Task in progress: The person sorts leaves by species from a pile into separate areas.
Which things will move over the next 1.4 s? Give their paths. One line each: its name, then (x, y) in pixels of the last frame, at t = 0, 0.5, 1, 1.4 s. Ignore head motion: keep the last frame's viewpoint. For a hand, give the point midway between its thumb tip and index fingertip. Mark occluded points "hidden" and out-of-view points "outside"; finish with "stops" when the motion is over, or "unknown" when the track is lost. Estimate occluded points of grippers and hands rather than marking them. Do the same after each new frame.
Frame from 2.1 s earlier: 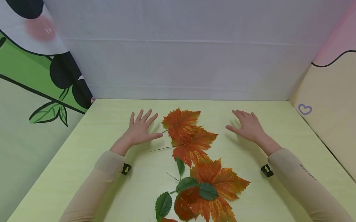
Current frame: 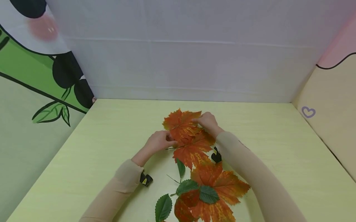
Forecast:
orange maple leaf: (182, 125) (188, 111) (204, 99) (220, 93)
left hand: (170, 143) (174, 138) (179, 136) (179, 138)
right hand: (191, 122) (193, 104) (208, 91) (219, 88)

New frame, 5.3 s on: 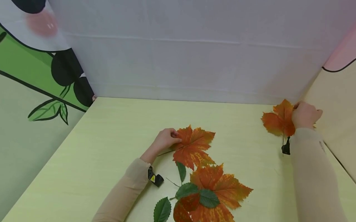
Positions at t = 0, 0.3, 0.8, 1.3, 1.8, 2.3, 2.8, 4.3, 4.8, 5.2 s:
orange maple leaf: (281, 120) (279, 121) (273, 128) (272, 133) (272, 149) stops
yellow-orange maple leaf: (219, 194) (219, 194) (219, 194) (219, 194) (219, 194) (219, 194) (219, 194) (221, 184) (230, 170) (240, 159)
dark green serrated leaf: (209, 199) (209, 199) (209, 199) (209, 199) (209, 199) (209, 199) (209, 199) (208, 198) (228, 190) (228, 190)
left hand: (175, 138) (175, 139) (174, 141) (174, 140) (174, 140) (172, 142) (172, 141) (175, 160) (172, 171) (171, 169)
right hand: (290, 109) (286, 111) (284, 115) (276, 117) (258, 130) (240, 159) (228, 191) (233, 175) (239, 157) (248, 143)

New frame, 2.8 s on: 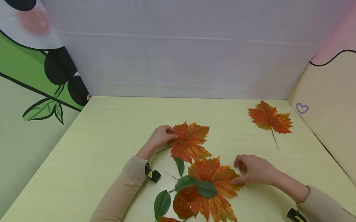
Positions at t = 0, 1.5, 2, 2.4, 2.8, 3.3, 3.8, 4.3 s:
yellow-orange maple leaf: (216, 186) (220, 173) (227, 158) (236, 148) (238, 135) (240, 123) (239, 119) hidden
dark green serrated leaf: (207, 189) (210, 184) (228, 173) stops
left hand: (172, 134) (176, 151) (174, 161) (173, 159) (172, 159) (171, 157) (171, 154) unknown
right hand: (228, 174) (232, 159) (237, 142) (244, 129) (244, 114) (245, 101) (242, 96) unknown

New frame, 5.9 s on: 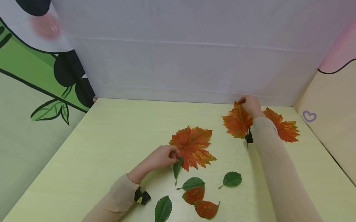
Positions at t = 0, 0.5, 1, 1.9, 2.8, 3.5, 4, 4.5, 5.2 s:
yellow-orange maple leaf: (238, 121) (239, 128) (242, 129) stops
red-orange maple leaf: (192, 147) (192, 147) (192, 147) (191, 148) (198, 140) (213, 125) (214, 124) (211, 124) (210, 125)
right hand: (235, 104) (229, 110) (218, 126) (202, 144) (203, 131) (216, 112) (214, 109) (209, 110) (215, 111)

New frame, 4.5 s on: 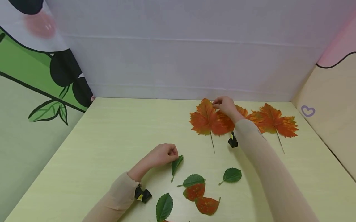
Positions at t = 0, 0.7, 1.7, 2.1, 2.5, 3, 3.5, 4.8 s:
folded narrow green leaf: (176, 165) (176, 164) (174, 162) (171, 159) (169, 154) (159, 143) (147, 127) (140, 113)
dark green serrated leaf: (232, 175) (232, 175) (232, 175) (232, 175) (232, 176) (233, 173) (234, 167) (233, 165)
left hand: (173, 157) (172, 156) (170, 153) (167, 151) (164, 147) (154, 136) (140, 121) (134, 108)
right hand: (208, 105) (213, 106) (223, 142) (227, 169) (227, 175) (227, 173) (228, 170) (226, 163)

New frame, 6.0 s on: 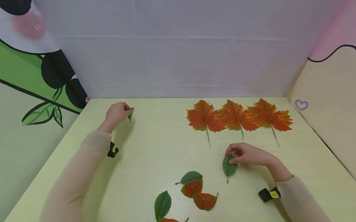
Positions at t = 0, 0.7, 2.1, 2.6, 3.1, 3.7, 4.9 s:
green serrated leaf: (191, 177) (191, 177) (193, 176) (186, 163) (167, 137) (152, 123) (138, 113)
left hand: (127, 111) (154, 137) (184, 177) (177, 163) (160, 138) (146, 123) (131, 114)

